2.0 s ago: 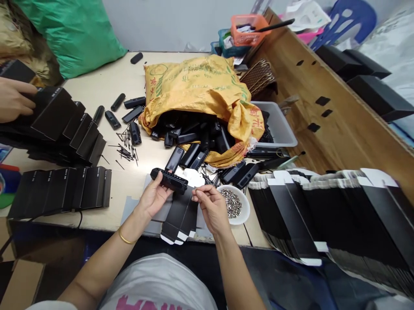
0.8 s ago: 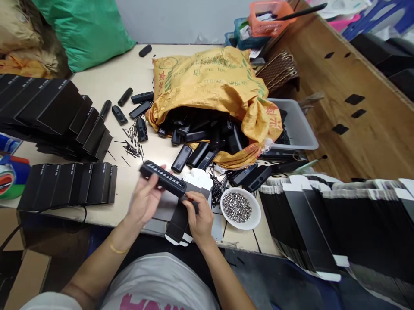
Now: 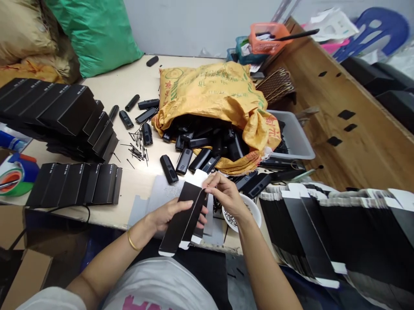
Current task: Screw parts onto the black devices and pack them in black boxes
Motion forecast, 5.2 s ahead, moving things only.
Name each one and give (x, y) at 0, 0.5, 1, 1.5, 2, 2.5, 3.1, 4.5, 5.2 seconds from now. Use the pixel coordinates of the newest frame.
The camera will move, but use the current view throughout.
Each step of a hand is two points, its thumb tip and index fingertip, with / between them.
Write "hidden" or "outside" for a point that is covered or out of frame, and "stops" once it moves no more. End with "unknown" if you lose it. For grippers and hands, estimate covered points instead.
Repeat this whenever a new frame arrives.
black plastic device: (169, 169) (169, 169) (169, 169) (165, 159) hidden hidden hidden hidden hidden
black plastic device: (147, 134) (147, 134) (147, 134) (147, 134) (147, 134) (147, 134) (147, 134) (146, 133) (169, 174)
black cardboard box: (184, 217) (183, 223) (175, 225) (141, 182) (169, 194) (181, 180) (180, 179) hidden hidden
left hand: (194, 199)/(205, 207) (187, 187)/(184, 176) (188, 197)/(179, 175) (158, 192)/(148, 175) (172, 200)/(173, 181) (186, 190)/(177, 166) (186, 189)/(177, 163) (154, 145)/(145, 135) (171, 172)/(174, 169)
right hand: (208, 185)/(213, 188) (196, 185)/(194, 184) (192, 185)/(187, 186) (162, 169)/(164, 164) (185, 181)/(181, 178) (221, 183)/(218, 183) (190, 176)/(189, 177) (229, 202)/(228, 205) (207, 197)/(207, 196)

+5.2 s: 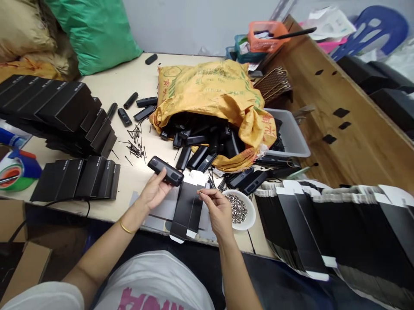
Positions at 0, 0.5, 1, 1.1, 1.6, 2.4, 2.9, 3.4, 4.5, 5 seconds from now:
black plastic device: (166, 171) (172, 181) (169, 182) (168, 182) (167, 181) (155, 171) (173, 176) hidden (159, 160) (159, 160)
black cardboard box: (187, 209) (187, 209) (187, 209) (187, 209) (187, 209) (187, 209) (187, 209) (187, 209) (184, 209) (176, 218)
small silver screw: (198, 192) (190, 191) (186, 195) (185, 196) (188, 194) hidden hidden hidden hidden hidden
left hand: (167, 168)/(170, 165) (171, 174)/(178, 176) (170, 178)/(174, 177) (170, 179)/(173, 177) (170, 181)/(170, 172) (159, 171)/(163, 168) (172, 173)/(182, 179) (127, 169)/(131, 163) (185, 202)/(184, 183) (180, 190)/(192, 189)
right hand: (202, 193)/(202, 192) (193, 192)/(190, 193) (190, 195)/(187, 198) (190, 195)/(187, 198) (191, 196)/(186, 198) (194, 190)/(196, 182) (188, 165)/(185, 156) unknown

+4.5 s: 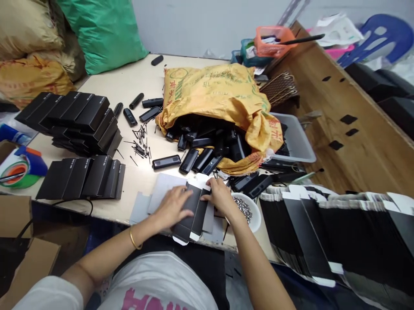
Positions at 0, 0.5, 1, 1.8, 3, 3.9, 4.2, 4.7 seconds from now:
black cardboard box: (191, 212) (187, 220) (179, 220) (147, 173) (145, 164) (176, 173) (171, 180) (169, 173)
left hand: (191, 205)/(190, 186) (190, 193)/(199, 192) (189, 187)/(180, 175) (158, 185)/(146, 167) (155, 144)/(157, 148) (185, 182)/(172, 162) (181, 183)/(175, 167) (181, 182)/(170, 159)
right hand: (203, 195)/(206, 188) (208, 185)/(207, 187) (194, 182)/(194, 179) (160, 164)/(156, 162) (153, 153)/(152, 153) (185, 175)/(184, 171) (173, 174)/(174, 168) (173, 179)/(167, 172)

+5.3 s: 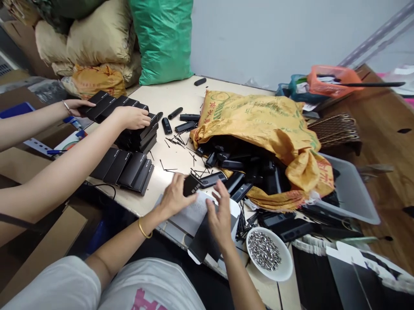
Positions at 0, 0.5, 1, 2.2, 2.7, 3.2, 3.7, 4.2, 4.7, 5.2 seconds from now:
black plastic device: (212, 179) (212, 179) (217, 178) (204, 185) (204, 185) (205, 187) (205, 188) (203, 188) (192, 174) (201, 183)
black cardboard box: (191, 185) (129, 157) hidden hidden hidden hidden hidden hidden hidden hidden
left hand: (193, 190)/(186, 174) (143, 164)/(141, 151) (215, 187)/(217, 174) (199, 177)/(202, 178) (201, 178)/(202, 178) (202, 180)/(204, 177) (202, 181)/(205, 179) (203, 183)/(202, 178) (198, 175)/(192, 167) (208, 180)/(201, 167)
right hand: (209, 197)/(215, 180) (233, 217)/(231, 211) (244, 225)/(244, 222) (230, 203)/(228, 202) (228, 201)/(227, 200) (227, 203)/(226, 200) (228, 204)/(226, 202) (222, 206)/(219, 205) (263, 236)/(260, 237) (261, 239)/(260, 241)

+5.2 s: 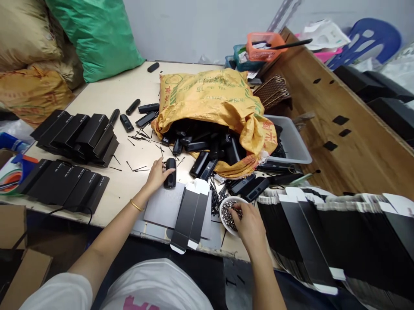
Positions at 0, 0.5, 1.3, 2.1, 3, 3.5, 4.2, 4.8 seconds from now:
black cardboard box: (190, 218) (186, 220) (160, 228) (161, 222) (137, 180) (151, 183) (134, 190) (100, 187)
left hand: (175, 168)/(166, 157) (194, 221)/(194, 195) (182, 196)/(178, 179) (175, 223)/(171, 194) (160, 190)/(154, 167) (172, 191)/(164, 169) (176, 192)/(165, 173) (109, 184)/(94, 172)
right hand: (230, 205)/(231, 207) (205, 198)/(204, 194) (186, 187)/(186, 184) (179, 181)/(178, 183) (171, 166)/(169, 167) (175, 179)/(174, 175) (163, 193)/(160, 182) (215, 200)/(214, 200)

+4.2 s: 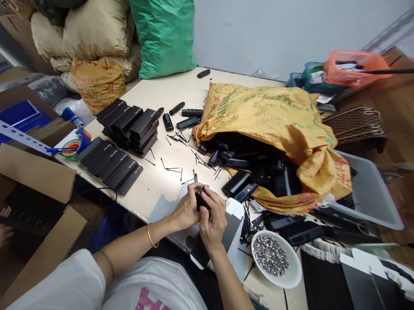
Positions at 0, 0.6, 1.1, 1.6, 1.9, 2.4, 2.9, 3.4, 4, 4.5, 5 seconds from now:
black plastic device: (236, 183) (236, 183) (236, 183) (236, 183) (239, 185) (220, 178) (219, 196) (212, 200) (208, 202) (211, 197) (201, 181)
black cardboard box: (201, 200) (139, 177) (116, 148) hidden hidden hidden hidden hidden hidden hidden hidden
black cardboard box: (204, 246) (204, 246) (204, 246) (204, 246) (204, 246) (204, 246) (204, 246) (204, 246) (204, 246) (204, 246) (208, 237)
small silver screw: hidden hidden hidden hidden hidden hidden hidden (253, 241) (227, 222) hidden hidden
left hand: (212, 209)/(204, 185) (145, 177)/(135, 162) (122, 148)/(112, 137) (194, 207)/(197, 196) (239, 200)/(234, 180) (229, 185)/(227, 175) (226, 194)/(224, 191) (218, 195)/(219, 194) (211, 196)/(215, 198) (218, 202)/(214, 192) (210, 186)/(200, 169)
right hand: (202, 206)/(201, 193) (254, 233)/(250, 232) (246, 226)/(241, 225) (227, 227)/(232, 216) (232, 225)/(238, 221) (278, 245)/(274, 242) (269, 257)/(267, 261) (261, 245)/(262, 244) (231, 224)/(228, 225) (236, 231)/(241, 227) (226, 228)/(237, 222)

